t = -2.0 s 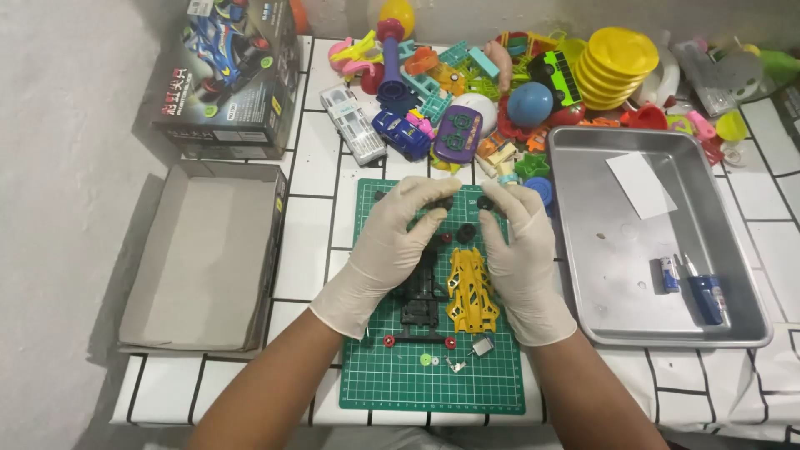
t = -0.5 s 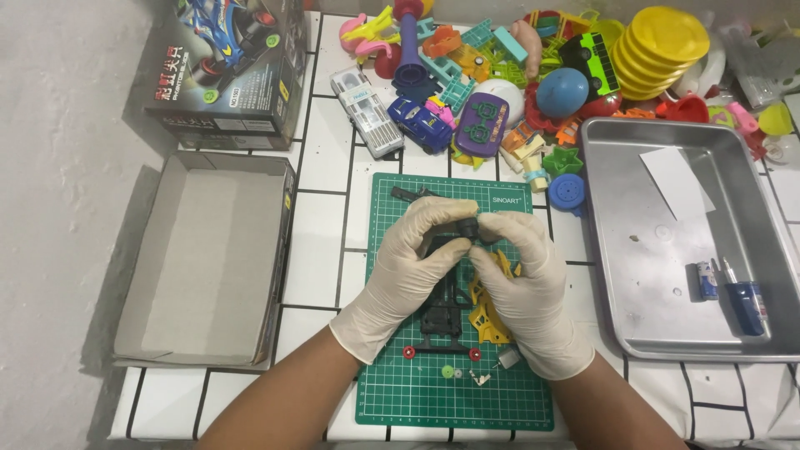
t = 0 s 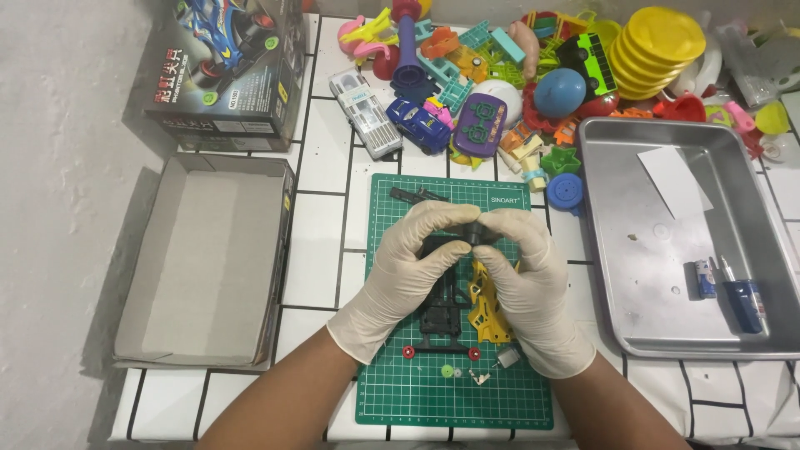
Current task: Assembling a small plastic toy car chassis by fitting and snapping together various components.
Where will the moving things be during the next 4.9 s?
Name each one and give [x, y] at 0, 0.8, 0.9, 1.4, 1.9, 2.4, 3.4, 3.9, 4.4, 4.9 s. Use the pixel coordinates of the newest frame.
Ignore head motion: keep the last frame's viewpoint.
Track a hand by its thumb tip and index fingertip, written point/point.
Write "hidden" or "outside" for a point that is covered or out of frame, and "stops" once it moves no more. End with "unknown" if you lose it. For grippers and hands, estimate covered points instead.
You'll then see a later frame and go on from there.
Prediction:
black toy wheel: [474, 233] [473, 234] [475, 236] [474, 235] [474, 235] [482, 242] [510, 236] [510, 234] [507, 229] [510, 236]
left hand: [470, 244]/[473, 209] [473, 243]/[474, 216] [472, 243]/[475, 217] [472, 240]/[475, 220] [470, 238]/[473, 221] [470, 236]/[466, 218] [444, 221]/[450, 202] stops
right hand: [476, 244]/[483, 215] [476, 244]/[482, 222] [477, 242]/[483, 221] [477, 240]/[482, 224] [478, 239]/[479, 231] [468, 244]/[476, 212] [510, 245]/[503, 224] [517, 245]/[504, 223] [504, 238]/[503, 213] [513, 243]/[504, 222]

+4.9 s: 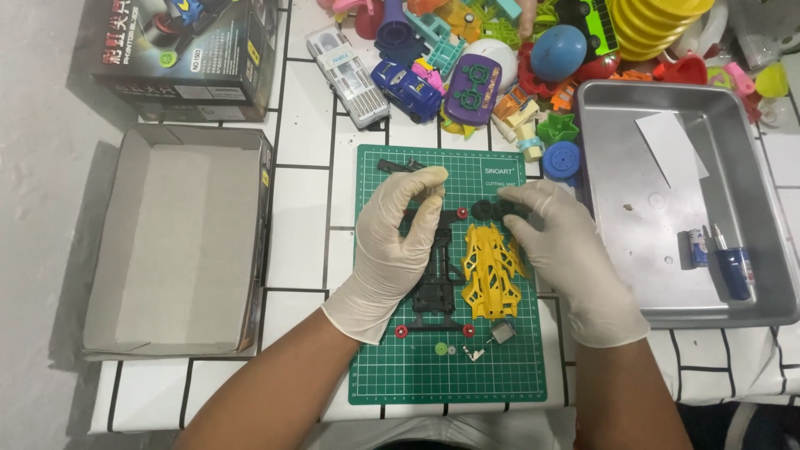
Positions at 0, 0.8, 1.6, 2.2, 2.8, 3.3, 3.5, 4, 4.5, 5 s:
right hand: [507, 216]/[497, 194] [503, 224]/[497, 192] [502, 222]/[492, 195] [502, 223]/[492, 195] [503, 222]/[493, 197] [505, 221]/[494, 197] [504, 220]/[495, 197] [504, 224]/[494, 195] [490, 225]/[482, 192] [485, 224]/[476, 198]

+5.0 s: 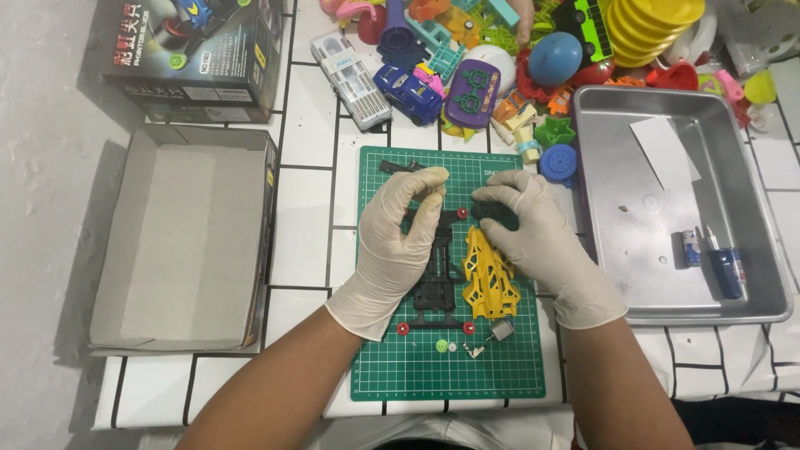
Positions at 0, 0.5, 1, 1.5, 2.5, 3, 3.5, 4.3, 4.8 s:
left hand: [434, 190]/[444, 175] [436, 190]/[444, 175] [436, 189]/[444, 174] [435, 190]/[445, 175] [434, 191]/[445, 176] [432, 189]/[442, 174] [401, 171]/[413, 156] [406, 165]/[409, 157] [410, 167]/[417, 166]
right hand: [485, 224]/[476, 199] [484, 223]/[476, 200] [482, 221]/[476, 199] [485, 222]/[479, 199] [483, 222]/[477, 200] [485, 222]/[480, 202] [486, 223]/[480, 190] [508, 191]/[502, 176] [507, 196]/[501, 193]

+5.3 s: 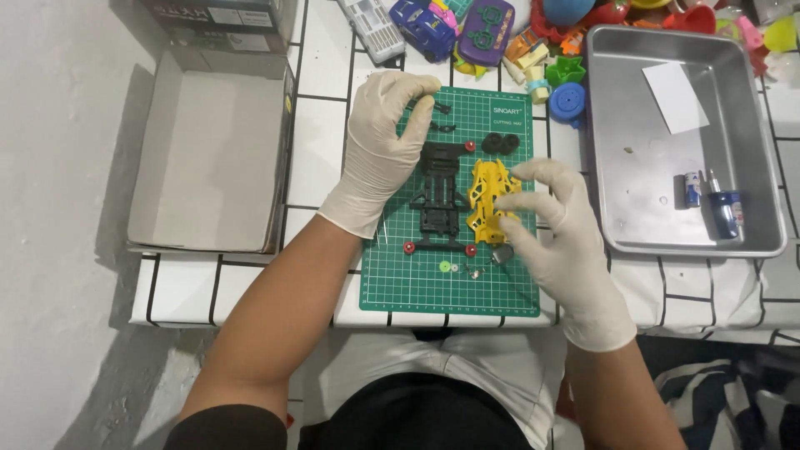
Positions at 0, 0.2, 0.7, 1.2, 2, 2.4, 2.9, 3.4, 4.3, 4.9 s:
left hand: [427, 95]/[434, 86] [426, 97]/[436, 89] [425, 96]/[434, 89] [436, 93]/[445, 101] [456, 116]/[455, 114] [445, 95]/[440, 117] [431, 115]/[427, 75] [436, 146]/[428, 86] [435, 158]/[432, 87] [434, 123]/[430, 119]
right hand: [501, 215]/[503, 207] [488, 271]/[486, 262] [465, 273]/[466, 266] [482, 100]/[477, 103] [454, 122]/[459, 101] [465, 120]/[467, 115] [454, 156]/[456, 159] [449, 164]/[455, 167] [451, 172]/[455, 172] [472, 136]/[467, 135]

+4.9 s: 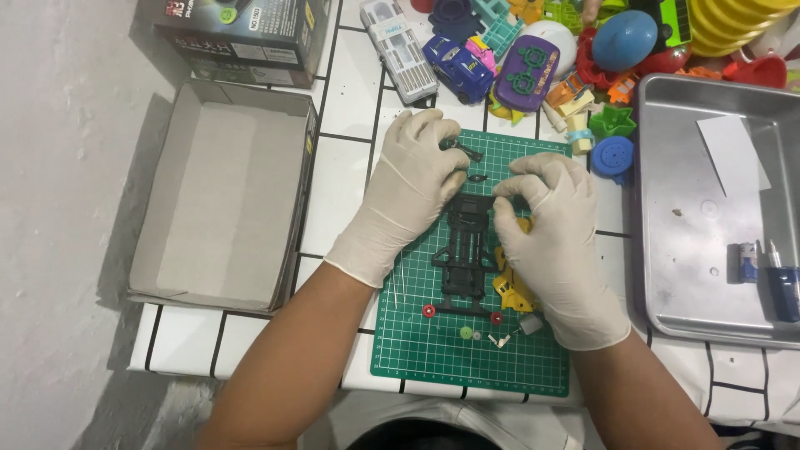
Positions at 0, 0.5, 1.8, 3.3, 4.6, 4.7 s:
left hand: [465, 173]/[461, 168] [469, 171]/[464, 167] [512, 181]/[517, 176] [466, 232]/[470, 180] stops
right hand: [508, 198]/[503, 198] [514, 191]/[507, 189] [510, 188]/[503, 179] [488, 218]/[489, 218] [480, 220]/[483, 221] [479, 222]/[482, 223]

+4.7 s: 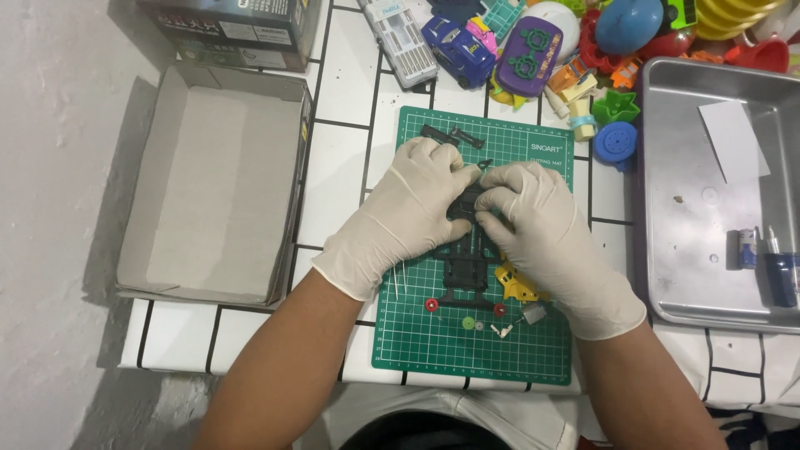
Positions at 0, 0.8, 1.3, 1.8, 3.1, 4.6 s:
left hand: [466, 226]/[476, 172] [465, 227]/[477, 167] [465, 228]/[476, 167] [465, 228]/[479, 172] [460, 211]/[470, 182] [425, 134]/[432, 117]
right hand: [482, 213]/[485, 214] [482, 215]/[483, 218] [481, 215]/[483, 221] [482, 216]/[484, 219] [479, 225]/[473, 211] [518, 181]/[512, 160]

